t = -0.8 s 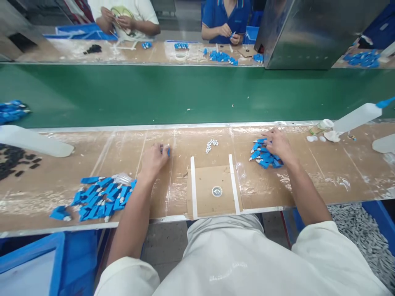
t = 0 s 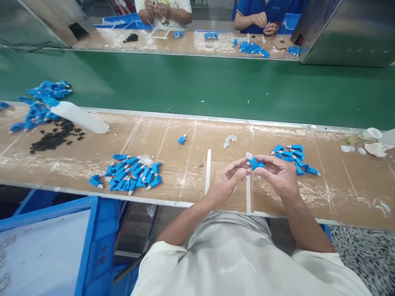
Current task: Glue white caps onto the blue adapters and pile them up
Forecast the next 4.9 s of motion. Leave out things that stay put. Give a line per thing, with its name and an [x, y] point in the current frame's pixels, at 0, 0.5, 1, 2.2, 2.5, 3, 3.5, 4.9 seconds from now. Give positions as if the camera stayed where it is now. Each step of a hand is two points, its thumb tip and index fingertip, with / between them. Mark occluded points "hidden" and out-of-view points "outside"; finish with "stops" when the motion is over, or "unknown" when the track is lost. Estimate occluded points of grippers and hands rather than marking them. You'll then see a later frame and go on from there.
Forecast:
blue adapter: [254, 163] [242, 171] [212, 162] [205, 172] [207, 173] [218, 181] [216, 181] [215, 183]
thin wooden glue stick: hidden hidden [237, 175] [229, 180] [229, 181] [236, 174] [223, 175] [231, 182]
left hand: [246, 170]/[250, 160] [239, 170]/[248, 165] [211, 161]/[214, 161] [205, 168]/[206, 166] [207, 170]/[209, 167] [215, 177]/[221, 178] stops
right hand: [253, 168]/[252, 159] [245, 171]/[239, 172] [232, 180]/[233, 176] [226, 181]/[226, 183] [228, 182]/[225, 183] [239, 169]/[239, 168] [226, 174]/[223, 174] [236, 179]/[231, 180]

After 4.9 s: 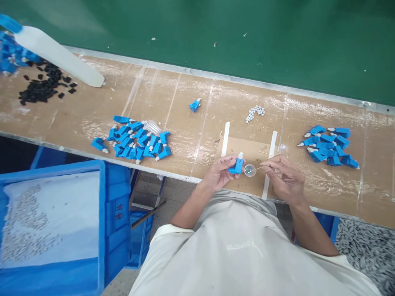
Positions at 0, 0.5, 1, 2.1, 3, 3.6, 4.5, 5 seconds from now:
blue adapter: [237, 165] [237, 164] [237, 161] [240, 162] [242, 168] [245, 169] [183, 104] [178, 102]
left hand: [238, 159]/[241, 162] [238, 158]/[239, 159] [237, 155]/[240, 157] [238, 156]/[240, 158] [246, 157]/[243, 167] [245, 163]/[247, 166] [177, 94]/[179, 104] [260, 158]/[257, 155]
right hand: [265, 166]/[259, 166] [263, 128]/[259, 127] [252, 121]/[250, 127] [249, 155]/[248, 158] [250, 164]/[247, 167] [261, 164]/[253, 155] [283, 148]/[279, 146] [318, 132]/[306, 132]

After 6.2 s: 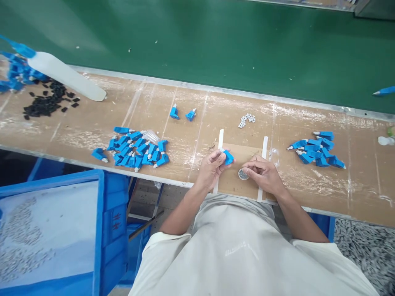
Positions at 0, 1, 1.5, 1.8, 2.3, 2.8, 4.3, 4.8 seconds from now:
blue adapter: [228, 157] [239, 174] [238, 173] [238, 173] [237, 173] [232, 169] [227, 165] [232, 165]
left hand: [228, 153]/[228, 151] [239, 169]/[241, 168] [238, 168]/[241, 168] [237, 169]/[240, 168] [237, 169]/[238, 166] [231, 165]/[232, 163] [228, 162]/[226, 159] [232, 163]/[232, 158]
right hand: [241, 168]/[240, 170] [254, 165]/[249, 164] [250, 167]/[245, 166] [250, 166]/[245, 167] [250, 168]/[243, 169] [258, 164]/[254, 164] [248, 140]/[250, 139] [253, 152]/[252, 149]

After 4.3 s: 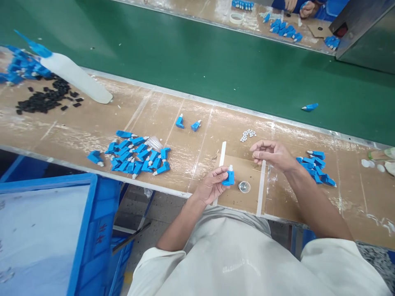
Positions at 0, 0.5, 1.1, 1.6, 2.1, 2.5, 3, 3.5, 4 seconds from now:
small white cap: hidden [255, 168] [255, 163] [249, 177] [238, 176] [237, 176] hidden hidden hidden
left hand: [230, 176]/[228, 171] [235, 176]/[234, 171] [236, 175]/[234, 171] [233, 174]/[230, 170] [232, 176]/[230, 171] [232, 177]/[231, 172] [233, 176]/[231, 171] [235, 177]/[234, 175] [234, 178]/[235, 177]
right hand: [251, 155]/[252, 154] [257, 168]/[255, 165] [258, 159]/[255, 164] [249, 176]/[250, 175] [240, 177]/[240, 177] [237, 177]/[237, 178] [234, 175]/[236, 176] [239, 178]/[235, 170] [240, 180]/[236, 171]

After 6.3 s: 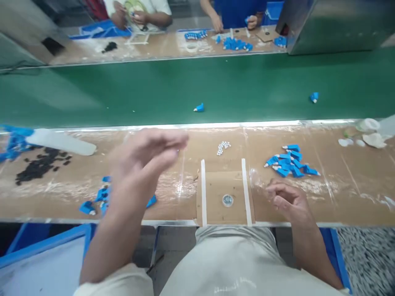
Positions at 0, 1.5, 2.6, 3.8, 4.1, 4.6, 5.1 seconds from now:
blue adapter: hidden [223, 190] [203, 182] [222, 196] [221, 197] [221, 198] [217, 193]
left hand: [178, 150]/[180, 140] [227, 199]/[223, 179] [201, 178]/[205, 175] [220, 189]/[225, 194] [217, 191]/[225, 193] [216, 191]/[224, 192] [134, 177]/[143, 158]
right hand: [274, 198]/[266, 192] [225, 200]/[222, 185] [221, 194]/[222, 195] [230, 188]/[233, 191] [229, 189]/[231, 190] [228, 191]/[228, 192] [231, 192]/[230, 195]

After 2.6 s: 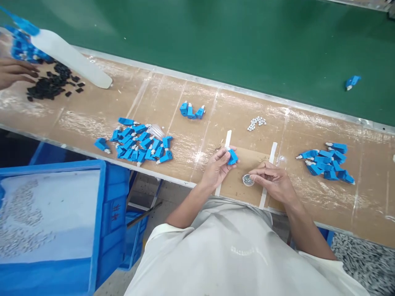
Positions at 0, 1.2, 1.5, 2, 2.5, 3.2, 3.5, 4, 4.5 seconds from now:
blue adapter: [232, 156] [253, 178] [252, 178] [252, 179] [238, 171] [235, 170] [234, 169] stops
blue adapter: [352, 82] [352, 82] [352, 82] [352, 82] [352, 82] [306, 70] [305, 73] [291, 166] hidden
thin wooden glue stick: [253, 175] [267, 175] [266, 173] [265, 174] [257, 178] hidden hidden hidden hidden
left hand: [233, 152]/[234, 150] [255, 170]/[255, 176] [253, 172]/[255, 175] [252, 171]/[254, 173] [157, 129]/[171, 109] [237, 162]/[238, 165] [236, 163]/[235, 163] stops
right hand: [250, 175]/[247, 176] [278, 175]/[280, 178] [271, 174]/[273, 175] [267, 175]/[270, 176] [263, 176]/[260, 178] [293, 80]/[312, 64] [297, 81]/[299, 77] [286, 170]/[280, 167] [254, 132]/[249, 134]

